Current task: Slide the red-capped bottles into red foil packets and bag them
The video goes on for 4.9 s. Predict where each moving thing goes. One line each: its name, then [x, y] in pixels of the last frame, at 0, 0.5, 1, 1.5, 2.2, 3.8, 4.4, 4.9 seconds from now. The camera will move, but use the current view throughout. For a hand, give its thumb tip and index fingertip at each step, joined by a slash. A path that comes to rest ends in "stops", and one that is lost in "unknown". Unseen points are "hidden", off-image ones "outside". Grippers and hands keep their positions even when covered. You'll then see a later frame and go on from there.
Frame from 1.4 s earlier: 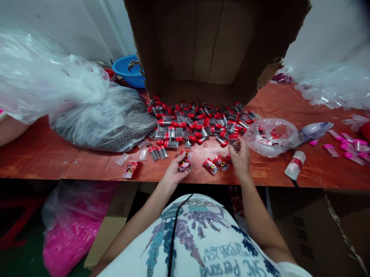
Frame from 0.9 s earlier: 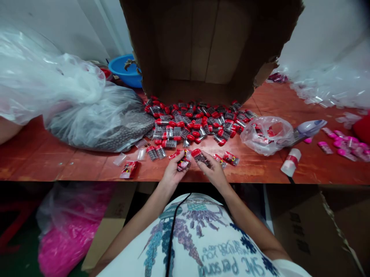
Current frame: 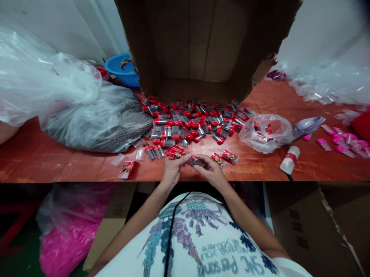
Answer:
stack of red foil packets: [174, 154] [176, 155] [180, 154] [180, 155] [181, 158] [180, 159] [177, 160] [174, 161]
red-capped bottle pair: hidden hidden hidden hidden hidden [220, 137] [205, 151] [190, 159]
left hand: [190, 156]/[185, 153] [192, 157]/[187, 155] [196, 160]/[190, 155] [196, 160]/[191, 158] [196, 164]/[193, 159] [185, 154]/[182, 154] unknown
right hand: [196, 167]/[193, 157] [198, 166]/[195, 155] [198, 167]/[195, 153] [194, 166]/[195, 155] [197, 167]/[197, 155] [218, 143]/[217, 138] [204, 154]/[204, 149] [191, 164]/[190, 149]

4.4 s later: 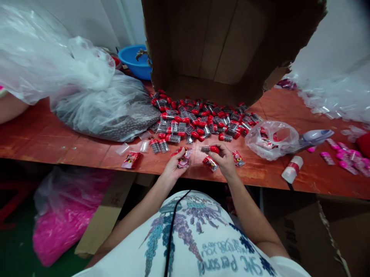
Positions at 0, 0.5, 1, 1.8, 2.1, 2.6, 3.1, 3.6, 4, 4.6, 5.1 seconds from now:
stack of red foil packets: [182, 155] [179, 156] [176, 152] [179, 151] [178, 150] [179, 151] [183, 151] [184, 153] [185, 154] [193, 159] [194, 153]
red-capped bottle pair: [212, 149] [195, 156] [196, 156] [196, 160] [196, 159] [196, 158] [199, 159] [196, 156] [197, 155] [216, 154] hidden
right hand: [210, 152]/[210, 147] [196, 160]/[196, 146] [198, 159]/[198, 150] [198, 162]/[197, 156] [199, 161]/[197, 152] [198, 164]/[197, 155] [200, 160]/[204, 153] [198, 162]/[201, 154] [200, 165]/[201, 151] [223, 161]/[223, 155] [203, 160]/[201, 150]

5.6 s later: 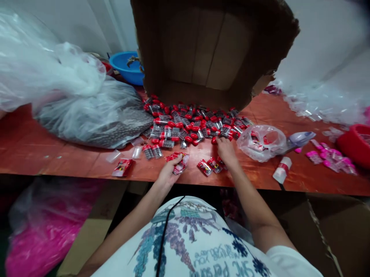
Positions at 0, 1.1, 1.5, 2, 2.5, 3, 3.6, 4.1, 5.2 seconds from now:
stack of red foil packets: [177, 162] [173, 158] [172, 156] [173, 156] [176, 157] [173, 161] [169, 163] [167, 165] [171, 161]
red-capped bottle pair: [217, 141] [192, 161] [190, 161] [192, 161] [192, 161] [201, 166] [197, 169] [193, 170] hidden
red-capped bottle pair: hidden hidden hidden hidden hidden hidden hidden [188, 141] [187, 160]
left hand: [182, 156]/[181, 155] [181, 153]/[179, 152] [183, 155]/[179, 154] [191, 162]/[186, 157] [192, 161]/[189, 157] [182, 158]/[179, 157] [178, 160]/[175, 157] [170, 157]/[169, 156] [177, 154]/[175, 153]
right hand: [219, 144]/[214, 139] [192, 165]/[191, 157] [192, 167]/[190, 157] [193, 167]/[194, 158] [194, 170]/[194, 157] [203, 170]/[202, 164] [185, 159]/[178, 153] [188, 143]/[186, 137] [185, 163]/[182, 158]

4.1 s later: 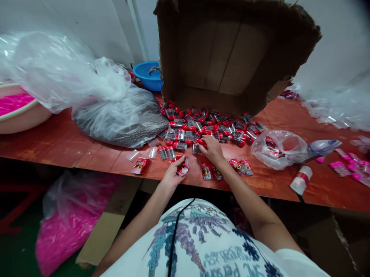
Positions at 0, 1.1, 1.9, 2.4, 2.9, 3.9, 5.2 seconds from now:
stack of red foil packets: [182, 165] [185, 162] [184, 157] [188, 157] [193, 160] [190, 161] [182, 159]
red-capped bottle pair: [201, 143] [201, 161] [201, 161] [201, 161] [205, 163] hidden hidden
left hand: [185, 158]/[183, 157] [191, 155]/[189, 154] [197, 157]/[193, 155] [203, 162]/[199, 158] [207, 165]/[205, 160] [201, 160]/[198, 158] [191, 153]/[188, 152]
right hand: [201, 145]/[200, 140] [200, 164]/[196, 159] unknown

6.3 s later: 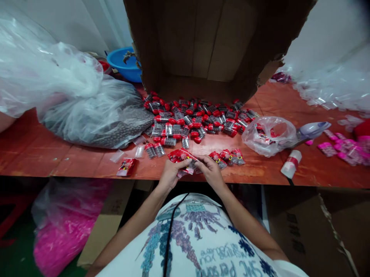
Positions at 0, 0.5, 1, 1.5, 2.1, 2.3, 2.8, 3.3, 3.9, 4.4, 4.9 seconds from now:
stack of red foil packets: [176, 157] [180, 158] [181, 160] [176, 162] [175, 162] [169, 161] [164, 162] [172, 162] [172, 160] stops
red-capped bottle pair: [191, 160] [195, 161] [193, 162] [206, 160] hidden hidden hidden hidden hidden hidden hidden
red-capped bottle pair: hidden hidden hidden hidden hidden hidden [183, 151] [188, 159] [191, 158] stops
left hand: [191, 160]/[188, 157] [195, 161]/[192, 158] [197, 163]/[193, 161] [186, 161]/[181, 153] [183, 158]/[181, 156] [176, 156]/[174, 154] [165, 154]/[164, 153] [176, 152]/[175, 151] stops
right hand: [196, 164]/[194, 157] [199, 163]/[199, 161] [198, 166]/[198, 162] [209, 160]/[208, 155] [187, 158]/[183, 151] [187, 146]/[185, 146] [181, 157]/[182, 145] [186, 164]/[185, 149] [189, 164]/[189, 148] stops

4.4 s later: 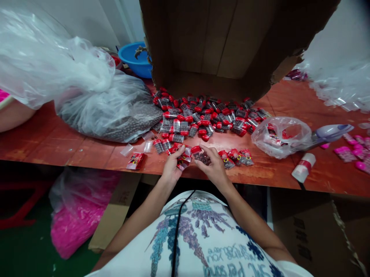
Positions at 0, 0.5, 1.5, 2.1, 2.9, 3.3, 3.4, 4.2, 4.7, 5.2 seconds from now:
stack of red foil packets: [182, 156] [183, 157] [179, 154] [179, 151] [186, 153] [184, 154] [186, 155] [202, 157] [269, 181] [259, 172]
filled red foil packet: hidden hidden hidden hidden hidden hidden hidden [213, 160] [270, 190] hidden
filled red foil packet: hidden hidden hidden hidden hidden hidden hidden [220, 156] [283, 186] hidden
filled red foil packet: [246, 157] [246, 157] [246, 157] [246, 157] [246, 157] [246, 157] [246, 157] [228, 151] [286, 190] hidden
left hand: [185, 148]/[183, 148] [185, 146]/[184, 149] [190, 147]/[185, 146] [196, 155]/[190, 152] [202, 159]/[197, 159] [199, 158]/[195, 154] [202, 160]/[198, 155] [214, 164]/[206, 148] [275, 192]/[278, 177] [275, 183]/[263, 165]
right hand: [198, 161]/[199, 145] [198, 161]/[199, 145] [197, 164]/[198, 150] [198, 164]/[198, 151] [200, 164]/[203, 151] [204, 167]/[203, 153] [206, 165]/[205, 154] [222, 158]/[227, 145] [280, 192]/[286, 181] [276, 194]/[274, 189]

